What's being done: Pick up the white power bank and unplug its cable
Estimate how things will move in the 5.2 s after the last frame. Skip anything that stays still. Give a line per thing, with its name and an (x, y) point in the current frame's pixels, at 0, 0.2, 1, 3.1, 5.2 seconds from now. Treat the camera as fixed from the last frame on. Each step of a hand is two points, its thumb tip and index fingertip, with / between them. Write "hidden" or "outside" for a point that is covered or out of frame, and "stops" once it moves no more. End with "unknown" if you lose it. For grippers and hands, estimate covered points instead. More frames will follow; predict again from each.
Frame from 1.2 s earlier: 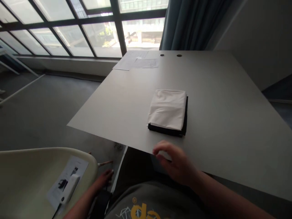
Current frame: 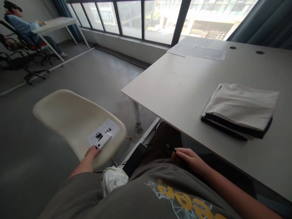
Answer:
white power bank: (105, 141) (103, 141) (109, 144) (109, 137) hidden
black charging cable: (145, 146) (135, 146) (153, 147) (150, 153) (227, 179)
right hand: (174, 151)/(174, 157) (174, 148)/(169, 144) (180, 142)/(177, 144) (195, 145)/(188, 148) (238, 193)/(234, 182)

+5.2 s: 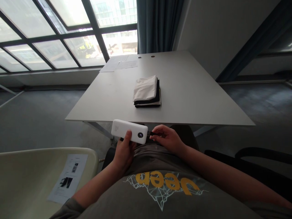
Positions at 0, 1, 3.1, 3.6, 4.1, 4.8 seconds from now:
white power bank: hidden (123, 136) hidden outside outside outside
black charging cable: (154, 134) (146, 135) (114, 139) (121, 134) (151, 150) (235, 147)
right hand: (151, 137)/(153, 133) (145, 138)/(144, 135) (275, 170)/(248, 151) unknown

